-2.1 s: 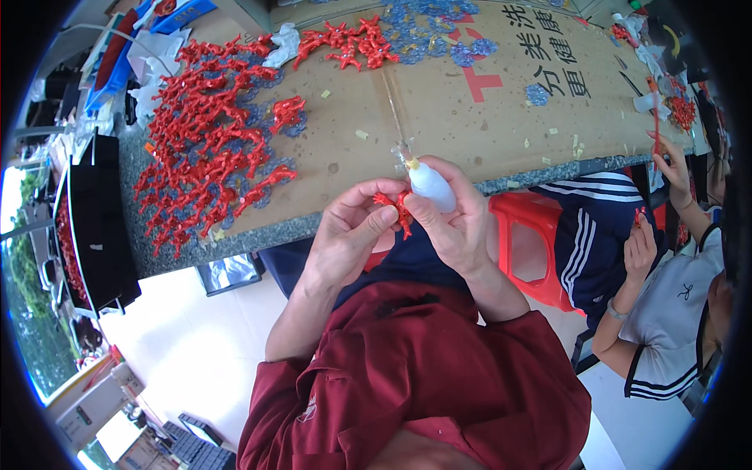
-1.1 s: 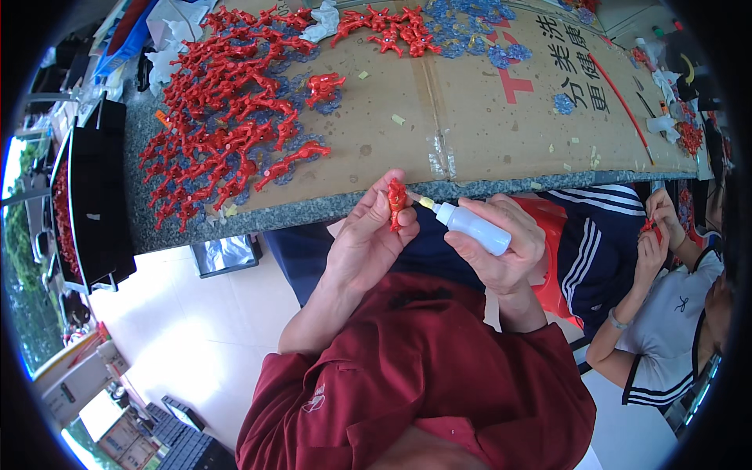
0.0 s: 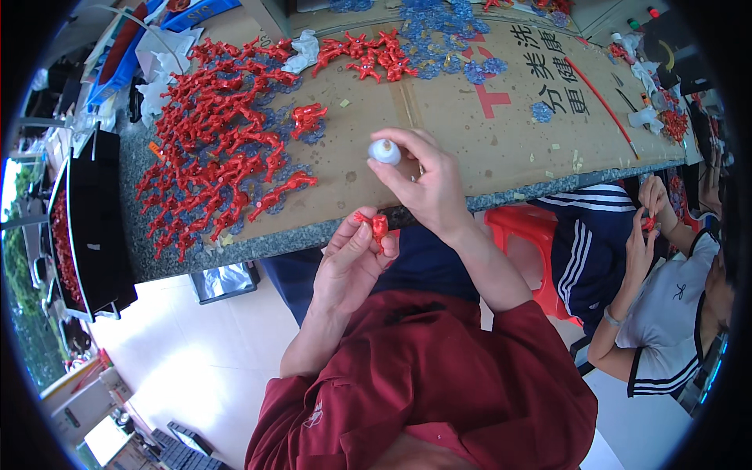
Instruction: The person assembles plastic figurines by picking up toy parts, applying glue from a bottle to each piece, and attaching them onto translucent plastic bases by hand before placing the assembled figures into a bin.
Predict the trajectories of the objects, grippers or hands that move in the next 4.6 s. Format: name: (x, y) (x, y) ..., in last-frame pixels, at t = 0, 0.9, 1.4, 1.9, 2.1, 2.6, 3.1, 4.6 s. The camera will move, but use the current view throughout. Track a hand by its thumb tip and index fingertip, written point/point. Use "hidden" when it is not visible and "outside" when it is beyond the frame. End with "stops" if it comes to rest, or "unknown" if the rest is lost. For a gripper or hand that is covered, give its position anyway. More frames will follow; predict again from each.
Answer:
red plastic figurine: (376, 227) (390, 227) (396, 223) (405, 227) (408, 235) (405, 238) (409, 243) (399, 256)
translucent blue plastic base: hidden (454, 64) (456, 130) (420, 211) (426, 219) (434, 242) (430, 249) (420, 268)
left hand: (360, 227)/(370, 211) (378, 233)/(387, 215) (385, 227)/(395, 208) (395, 232)/(410, 215) (397, 239)/(411, 222) (401, 243)/(400, 230) (406, 247)/(408, 237) (401, 254)/(402, 260)
right hand: (381, 166)/(386, 138) (457, 76)/(465, 62) (454, 142)/(462, 112) (433, 227)/(419, 198) (437, 226)/(420, 203) (438, 244)/(434, 226) (436, 252)/(434, 234) (419, 273)/(425, 257)

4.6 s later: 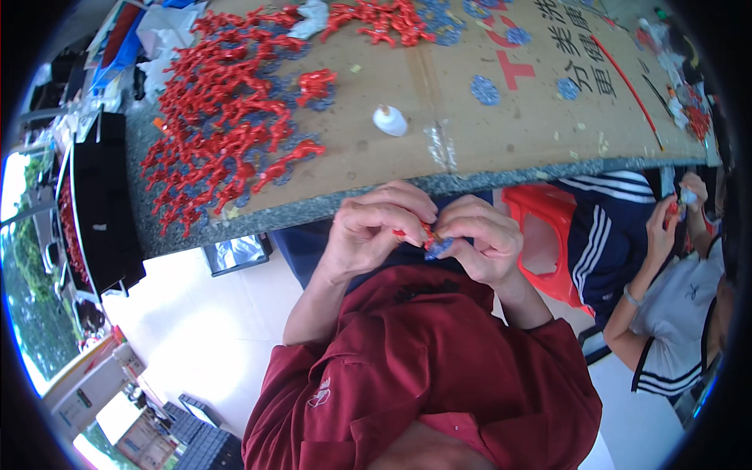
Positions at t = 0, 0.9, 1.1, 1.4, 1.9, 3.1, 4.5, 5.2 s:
white glue bottle: (389, 120) (389, 120) (389, 120) (425, 119) (515, 142) (468, 219) (402, 123) (398, 128)
red plastic figurine: (417, 233) (167, 170) hidden hidden hidden hidden hidden hidden
red plastic figurine: hidden hidden hidden hidden (426, 72) (385, 185) (389, 188) (393, 200)
left hand: (419, 230)/(420, 237) (159, 187)/(152, 180) (134, 200)/(123, 191) (338, 123)/(342, 97) (430, 79)/(418, 59) (361, 178)/(391, 172) (367, 190)/(400, 171) (376, 199)/(396, 185)
right hand: (437, 252)/(444, 235) (470, 163)/(473, 151) (428, 152)/(441, 114) (421, 132)/(430, 106) (492, 147)/(506, 122) (442, 229)/(461, 189) (395, 139)/(401, 105) (479, 41)/(480, 29)

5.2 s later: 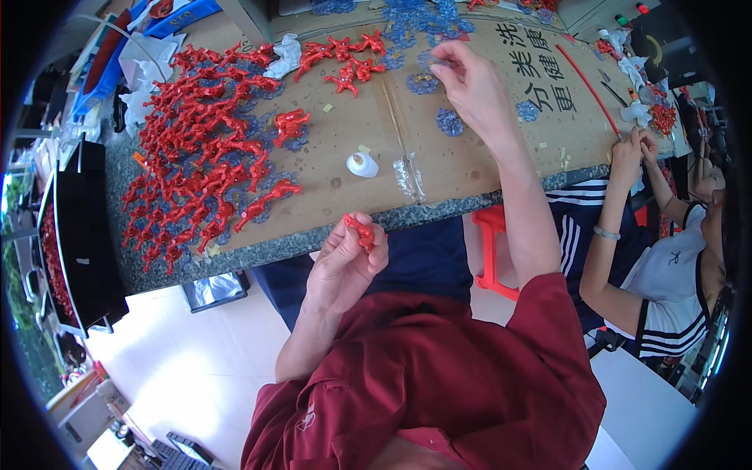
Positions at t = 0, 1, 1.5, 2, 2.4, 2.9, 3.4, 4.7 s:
white glue bottle: (362, 164) (362, 164) (362, 164) (362, 164) (362, 164) (362, 164) (362, 164) (448, 163)
red plastic figurine: (362, 233) (384, 239) (390, 249) (382, 253) (382, 261) (394, 262) (344, 267) hidden
translucent blue plastic base: (437, 61) (412, 251) (411, 258) (404, 260) (399, 275) (412, 272) (370, 282) hidden
left hand: (346, 233)/(365, 219) (379, 248)/(386, 225) (393, 258)/(389, 239) (387, 261)/(384, 246) (382, 268)/(378, 261) (401, 269)/(397, 261) (348, 280)/(335, 253) (373, 104)/(372, 77)
right hand: (437, 72)/(438, 60) (424, 246)/(419, 231) (419, 256)/(416, 241) (406, 262)/(409, 244) (401, 278)/(409, 261) (408, 273)/(414, 257) (407, 269)/(409, 239) (435, 174)/(444, 153)

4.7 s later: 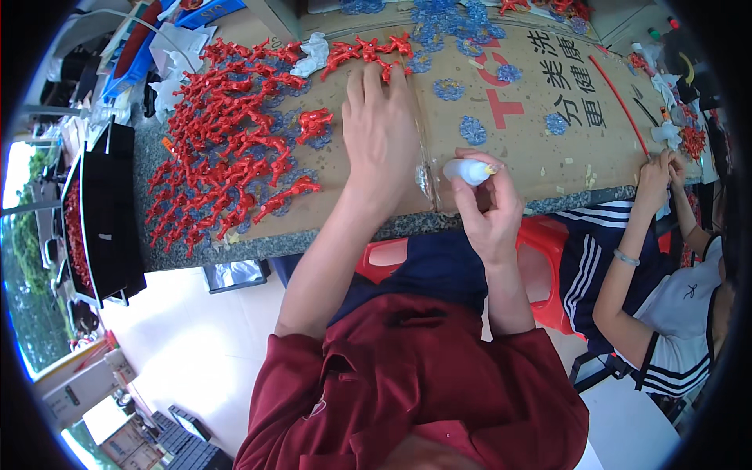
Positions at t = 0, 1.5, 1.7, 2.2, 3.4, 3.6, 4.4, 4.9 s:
white glue bottle: (468, 172) (456, 242) (457, 251) (456, 255) (375, 179) stops
red plastic figurine: hidden (379, 228) (378, 225) (381, 227) (365, 239) (381, 237) (393, 236) (390, 238)
red plastic figurine: (389, 72) (415, 135) stops
translucent blue plastic base: (448, 89) (448, 89) (448, 89) (448, 89) (448, 89) (448, 89) (419, 228) (423, 256)
left hand: (397, 107)/(398, 80) (364, 224)/(388, 206) (363, 224)/(388, 201) (366, 226)/(391, 204) (348, 235)/(360, 224) (365, 233)/(377, 219) (379, 235)/(397, 217) (378, 240)/(392, 223)
right hand: (455, 181)/(465, 160) (444, 252)/(460, 215) (436, 260)/(453, 225) (437, 261)/(452, 231) (411, 180)/(423, 154) (481, 124)/(486, 107) (425, 244)/(417, 214) (423, 262)/(424, 240)

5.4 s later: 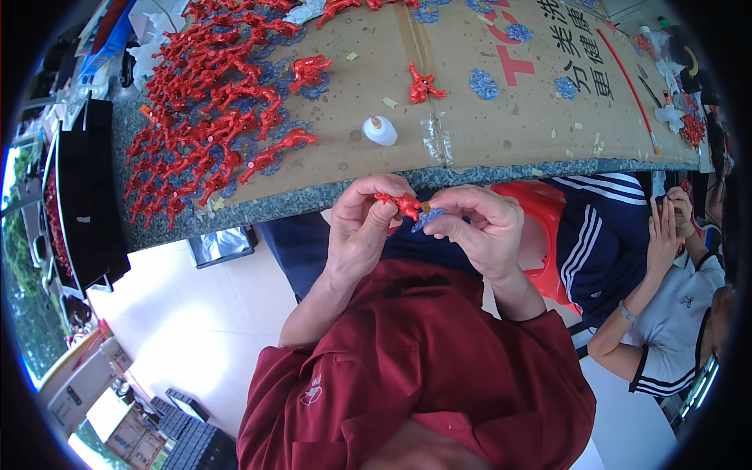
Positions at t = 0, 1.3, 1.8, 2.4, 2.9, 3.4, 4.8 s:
white glue bottle: (380, 130) (380, 130) (380, 130) (380, 130) (475, 144) (509, 181) (482, 227)
red plastic figurine: (403, 206) (411, 229) (307, 250) (163, 222) hidden hidden hidden
red plastic figurine: (423, 86) (423, 86) (423, 86) (423, 86) (423, 86) (429, 161) (383, 191)
translucent blue plastic base: (428, 219) (429, 245) (308, 274) hidden hidden hidden hidden
left hand: (389, 205)/(396, 186) (418, 235)/(418, 218) (309, 265)/(299, 244) (167, 238)/(145, 234) (391, 103)/(392, 75) (414, 147)/(418, 122) (371, 192)/(385, 180)
right hand: (431, 221)/(432, 203) (425, 249)/(433, 229) (405, 257)/(411, 219) (454, 175)/(459, 152) (450, 152)/(465, 127) (486, 186)/(500, 154) (456, 238)/(469, 196)

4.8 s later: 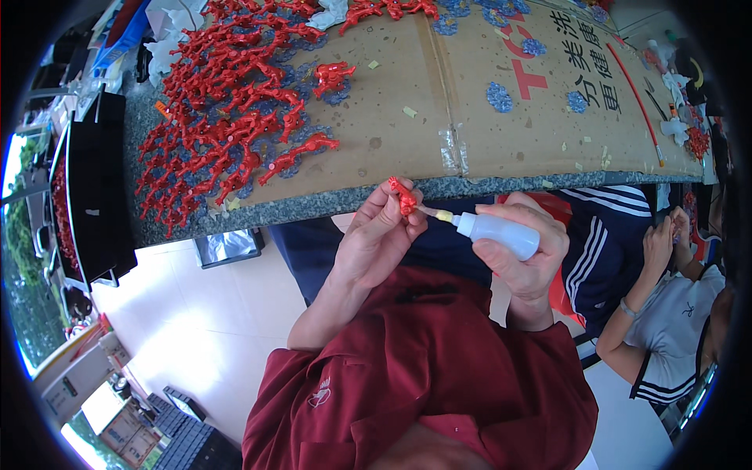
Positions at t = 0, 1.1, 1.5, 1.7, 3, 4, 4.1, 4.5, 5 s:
white glue bottle: (499, 235) (418, 129) stops
red plastic figurine: (403, 197) (415, 203) (428, 219) (423, 223) (412, 216) (441, 220) (438, 220) (440, 218) (444, 223)
translucent blue plastic base: (498, 98) (488, 140) (446, 205) (454, 214) (527, 112) stops
translucent blue plastic base: (444, 25) (444, 25) (444, 25) (444, 25) (456, 28) (473, 196) (468, 209) (471, 226) (465, 231)
left hand: (391, 199)/(405, 187) (399, 202)/(418, 186) (412, 221)/(439, 208) (410, 223)/(428, 210) (405, 220)/(412, 204) (430, 222)/(443, 206) (430, 223)/(438, 206) stops
right hand: (472, 245)/(487, 206) (485, 148)/(493, 122) (457, 222)/(443, 182) (456, 228)/(447, 198) (463, 20)/(465, 12) (482, 207)/(479, 174) (473, 228)/(467, 196) (473, 231)/(477, 214) (468, 235)/(467, 215)

